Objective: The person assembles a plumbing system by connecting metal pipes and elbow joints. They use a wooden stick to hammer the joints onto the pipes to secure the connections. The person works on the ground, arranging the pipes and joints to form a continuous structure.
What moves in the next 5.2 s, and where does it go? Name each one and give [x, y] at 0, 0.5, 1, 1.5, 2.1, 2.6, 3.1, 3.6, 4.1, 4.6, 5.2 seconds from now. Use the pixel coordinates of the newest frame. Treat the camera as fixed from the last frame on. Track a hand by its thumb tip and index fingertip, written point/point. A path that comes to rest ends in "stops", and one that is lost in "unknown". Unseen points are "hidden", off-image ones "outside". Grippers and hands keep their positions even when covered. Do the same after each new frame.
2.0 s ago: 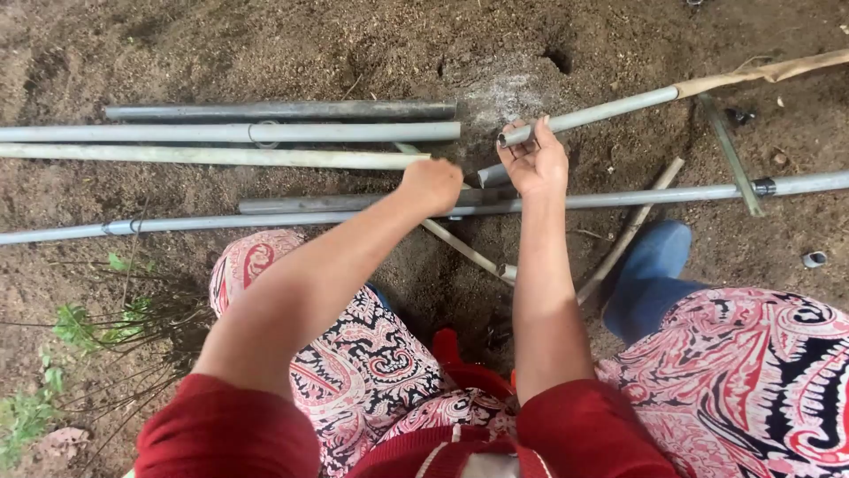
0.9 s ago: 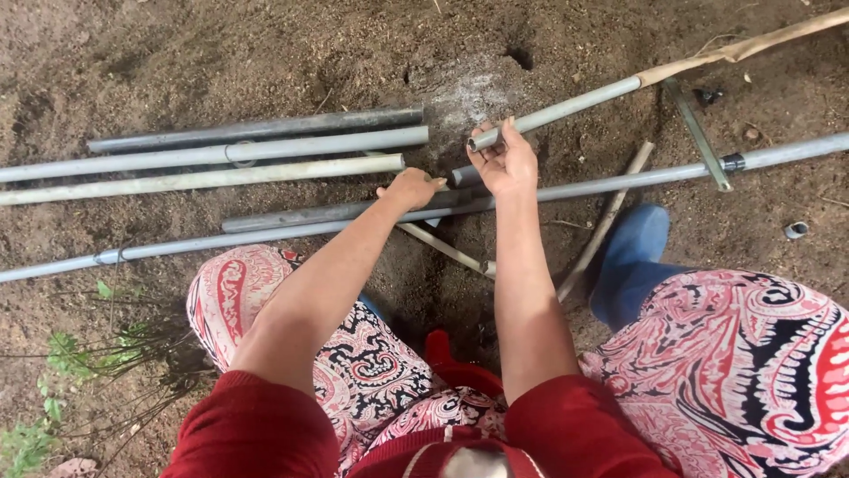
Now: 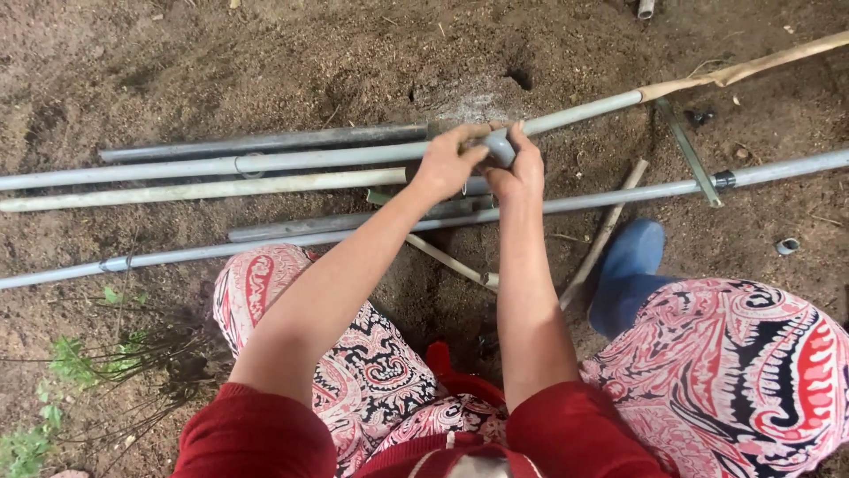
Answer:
grey pipe with wooden stick inserted: [641, 96] [660, 90] [651, 84] [652, 89] [646, 89] [649, 88] [647, 89] [644, 89] [641, 88] [636, 90] [627, 97]
grey elbow joint: [497, 145] [473, 119] [452, 117] [453, 122] [453, 122] [456, 120] [462, 117] [459, 116] [457, 121] [457, 126] [457, 140]
left hand: [487, 154]/[487, 136] [478, 130]/[466, 102] [468, 121]/[444, 115] [467, 128]/[441, 123] [471, 131]/[444, 123] [471, 125]/[443, 121] [480, 131]/[450, 110] [479, 134]/[451, 111] [469, 136]/[451, 112] [468, 139]/[452, 117] [459, 148]/[461, 124]
right hand: [523, 116]/[510, 124] [527, 112]/[513, 112] [512, 111]/[502, 107] [509, 116]/[499, 111] [508, 117]/[498, 113] [508, 116]/[500, 112] [508, 114]/[500, 108] [505, 114]/[496, 112] [524, 155]/[520, 151] [494, 208]/[491, 199] [501, 166]/[502, 164]

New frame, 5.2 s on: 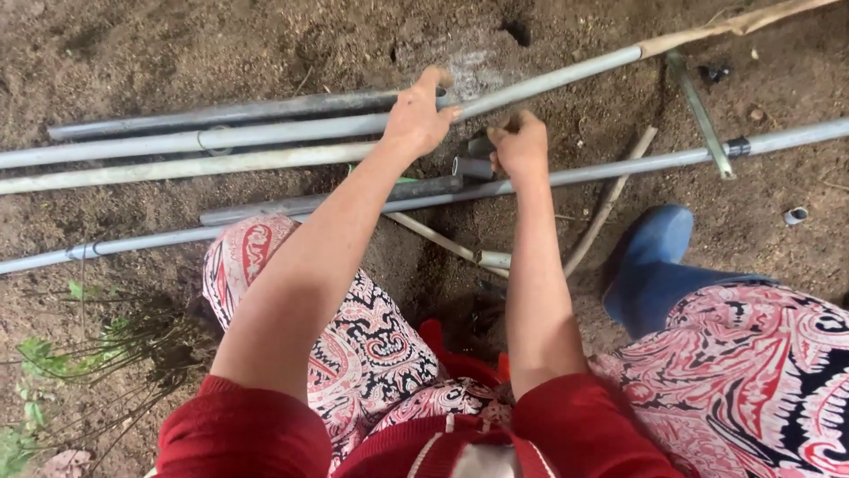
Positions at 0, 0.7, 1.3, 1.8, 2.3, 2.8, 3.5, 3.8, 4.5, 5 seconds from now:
grey elbow joint: [444, 102] [443, 113] [443, 122] [443, 127] [443, 134] [435, 123] [441, 115] [443, 117] [453, 133] [449, 116]
short dark pipe piece: [482, 146] [461, 107] [449, 60] [423, 81] [439, 94] [430, 73] [400, 59] [416, 95] hidden hidden
left hand: [447, 110]/[449, 82] [466, 127]/[458, 102] [451, 84]/[447, 45] [427, 84]/[431, 50] [444, 109]/[452, 72] [433, 91]/[442, 49] [412, 92]/[413, 39] [455, 109]/[425, 99] [455, 114]/[431, 113] [465, 141]/[442, 128]
right hand: [494, 131]/[495, 128] [492, 92]/[490, 95] [485, 97]/[467, 101] [484, 102]/[469, 106] [478, 107]/[468, 115] [457, 118]/[465, 102] [484, 96]/[461, 101] [485, 94]/[462, 104] [499, 87]/[493, 115] [525, 74]/[508, 95]

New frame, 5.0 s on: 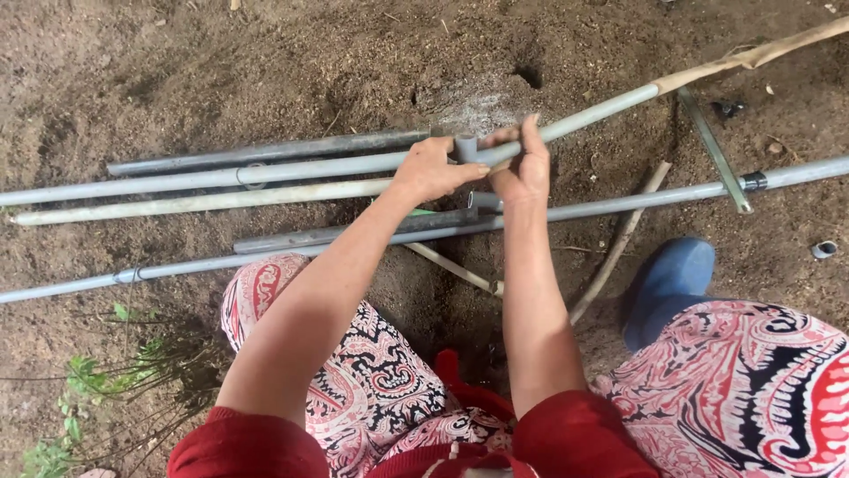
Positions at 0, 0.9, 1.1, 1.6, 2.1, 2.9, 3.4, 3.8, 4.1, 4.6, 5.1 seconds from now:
grey pipe with wooden stick inserted: [657, 88] [653, 95] [644, 101] [679, 97] [660, 92] [692, 88] [669, 90] [665, 90] [663, 92] [666, 99] [654, 97]
grey elbow joint: [468, 151] [469, 143] [469, 141] [481, 135] [476, 127] [478, 143] stops
short dark pipe piece: hidden hidden hidden hidden hidden [455, 156] [471, 156] [476, 155] [484, 159] hidden hidden
left hand: [483, 174]/[462, 162] [509, 188]/[502, 156] [473, 134]/[466, 175] [500, 149]/[471, 155] [471, 132]/[465, 119] [450, 133]/[439, 134] [484, 158]/[465, 148] [492, 161]/[470, 147] [498, 166]/[482, 147] [485, 200]/[463, 186] [487, 236]/[476, 212]
right hand: [539, 111]/[524, 130] [544, 111]/[536, 136] [555, 118]/[553, 142] [568, 123]/[551, 143] [550, 124]/[533, 141] [567, 110]/[540, 122] [539, 122]/[516, 126] [523, 126]/[507, 132] [527, 126]/[510, 133] [543, 128]/[528, 137] [530, 132]/[515, 141]

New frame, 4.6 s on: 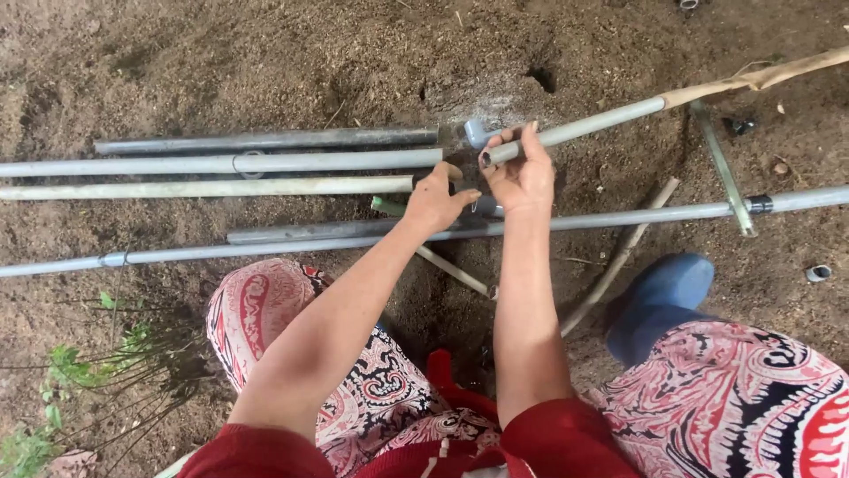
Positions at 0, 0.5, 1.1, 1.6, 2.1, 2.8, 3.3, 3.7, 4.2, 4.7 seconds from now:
grey pipe with wooden stick inserted: [665, 101] [653, 97] [608, 89] stops
long grey pipe with elbow end: [219, 165] [219, 165] [219, 165] [216, 171] [213, 182] [206, 181] [207, 181] [204, 180] [201, 174] [192, 177]
left hand: [474, 193]/[453, 176] [474, 230]/[465, 203] [475, 244]/[469, 221] [469, 239]/[457, 222] [465, 232]/[449, 214] [469, 236]/[453, 218] [469, 236]/[453, 215] [466, 236]/[450, 217] [410, 178]/[396, 155] [369, 168]/[360, 136]
right hand: [539, 122]/[523, 131] [525, 125]/[509, 133] [474, 130]/[459, 144] [449, 152]/[454, 162] [438, 152]/[446, 167] [434, 153]/[437, 160] [438, 152]/[441, 156] [436, 152]/[438, 156] [421, 146]/[424, 149] [422, 138]/[419, 141]

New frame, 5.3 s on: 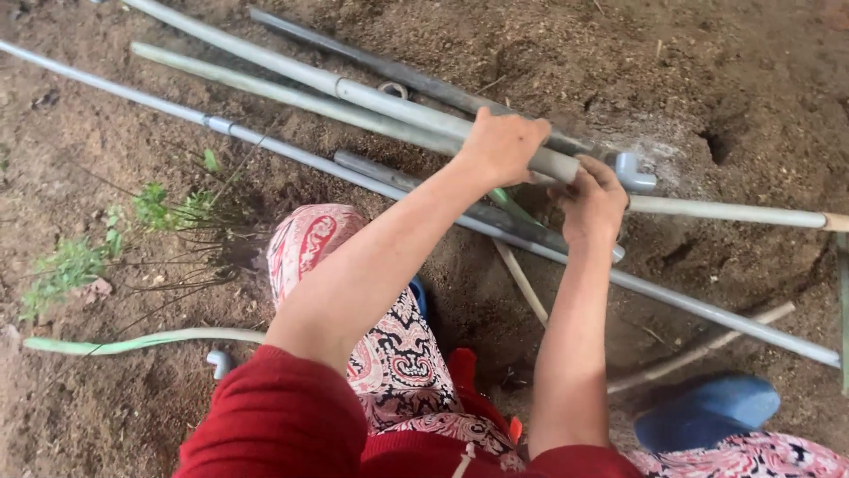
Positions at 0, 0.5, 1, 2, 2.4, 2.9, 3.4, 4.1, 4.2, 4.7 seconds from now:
long grey pipe with elbow end: [325, 82] [329, 101] [345, 98] [321, 115] [315, 112] [314, 114] [317, 108] [291, 120] [294, 122] [295, 114]
long pale greenish-white pipe: [328, 108] [328, 108] [328, 108] [328, 108] [330, 133] [334, 135] [384, 65] [338, 84] [334, 87] [344, 100]
left hand: [525, 173]/[538, 139] [528, 175]/[530, 163] [544, 160]/[560, 148] [567, 181]/[567, 156] [519, 207]/[537, 158] [496, 175]/[502, 166] [506, 140]/[517, 141] [489, 157]/[488, 163] [493, 152]/[491, 157] [506, 158]/[502, 148]
right hand: [581, 165]/[584, 157] [541, 161]/[544, 160] [507, 199]/[529, 184] [527, 187]/[558, 183] [566, 172]/[579, 179] [560, 153]/[566, 158] [556, 193]/[563, 199] [539, 155]/[534, 160] [545, 153]/[542, 164] [548, 177]/[563, 174]

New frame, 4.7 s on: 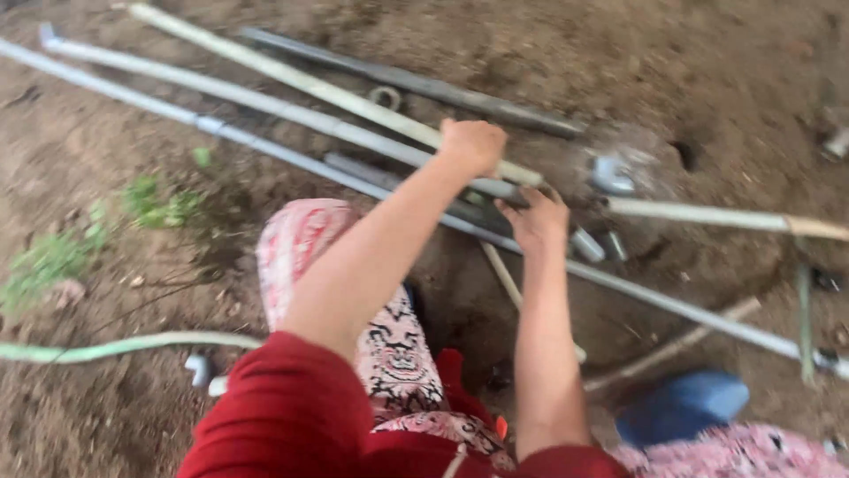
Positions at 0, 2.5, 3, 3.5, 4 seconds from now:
long grey pipe with elbow end: [285, 110] [489, 169] [408, 162] [407, 163] [431, 169]
long pale greenish-white pipe: [338, 97] [420, 123] stops
left hand: [492, 160]/[488, 150] [523, 51]/outside [660, 262]/[671, 233] [649, 270]/[659, 233] [629, 263]/[640, 226]
right hand: [530, 180]/[544, 178] [734, 239]/[731, 241] [700, 306]/[722, 267] [687, 299]/[705, 252] [660, 280]/[689, 244]

